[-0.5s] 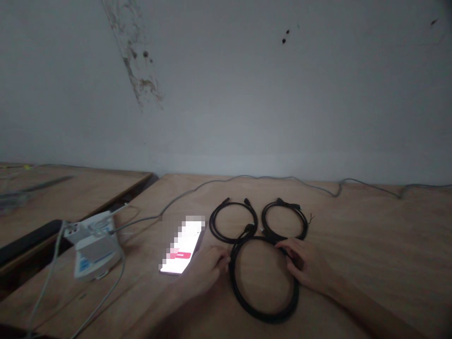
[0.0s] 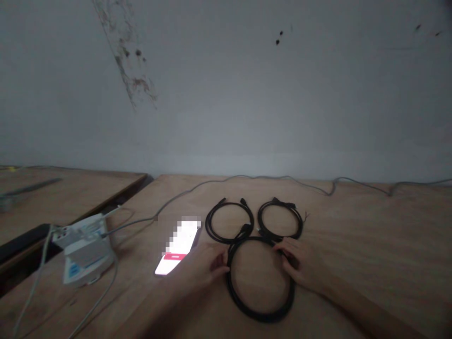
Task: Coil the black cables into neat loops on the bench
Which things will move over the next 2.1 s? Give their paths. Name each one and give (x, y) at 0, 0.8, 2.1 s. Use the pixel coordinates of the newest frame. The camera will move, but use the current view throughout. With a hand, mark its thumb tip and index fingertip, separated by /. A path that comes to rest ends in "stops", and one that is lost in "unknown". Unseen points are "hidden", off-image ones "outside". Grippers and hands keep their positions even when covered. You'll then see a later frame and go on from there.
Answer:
right hand: (286, 259)/(275, 253) (284, 261)/(275, 257) (279, 259)/(273, 264)

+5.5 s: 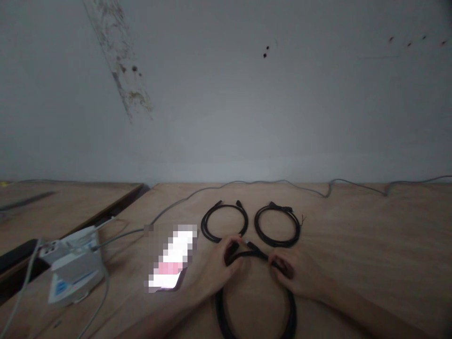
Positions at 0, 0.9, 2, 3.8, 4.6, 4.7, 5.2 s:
right hand: (274, 270)/(270, 268) (275, 265)/(271, 265) (276, 258)/(282, 269) (276, 260)/(285, 270) (274, 260)/(268, 266) (278, 262)/(268, 264) (283, 263)/(270, 253)

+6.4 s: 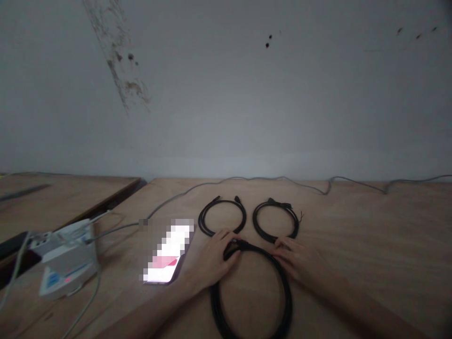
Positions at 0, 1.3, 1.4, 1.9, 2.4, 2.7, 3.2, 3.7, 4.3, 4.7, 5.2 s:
large black cable coil: (251, 295) (252, 292) (252, 292) (251, 292) (254, 290) (255, 289) (253, 287) (251, 278) (244, 268) (242, 267) (238, 260)
thin black twist tie: hidden (287, 249) (286, 249) (290, 238) stops
left hand: (236, 252)/(244, 242) (238, 251)/(241, 244) (238, 250)/(241, 244) (235, 249)/(230, 237) (226, 263)/(225, 254) (226, 261)/(226, 256) (227, 261)/(231, 248) (225, 249)/(231, 245) (246, 277)/(239, 275) (249, 314)/(245, 300) (251, 308)/(245, 286)
right hand: (278, 257)/(270, 259) (297, 237)/(289, 234) (298, 237)/(289, 230) (282, 253)/(277, 254) (278, 265)/(270, 249) (282, 270)/(268, 250) (279, 267)/(273, 264) (279, 262)/(273, 261) (274, 257)/(266, 254) (280, 246)/(272, 242) (286, 246)/(275, 241)

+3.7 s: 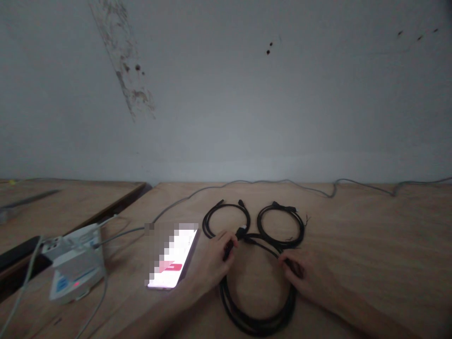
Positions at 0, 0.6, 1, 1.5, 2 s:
large black cable coil: (257, 283) (250, 274) (248, 272) (244, 265) (240, 253)
left hand: (230, 254)/(237, 250) (252, 282)/(245, 280) (257, 322)/(252, 307) (258, 315)/(251, 292) (248, 284)/(245, 281)
right hand: (286, 267)/(279, 266) (281, 262)/(272, 259) (286, 251)/(278, 247) (293, 251)/(281, 245) (293, 246)/(282, 244)

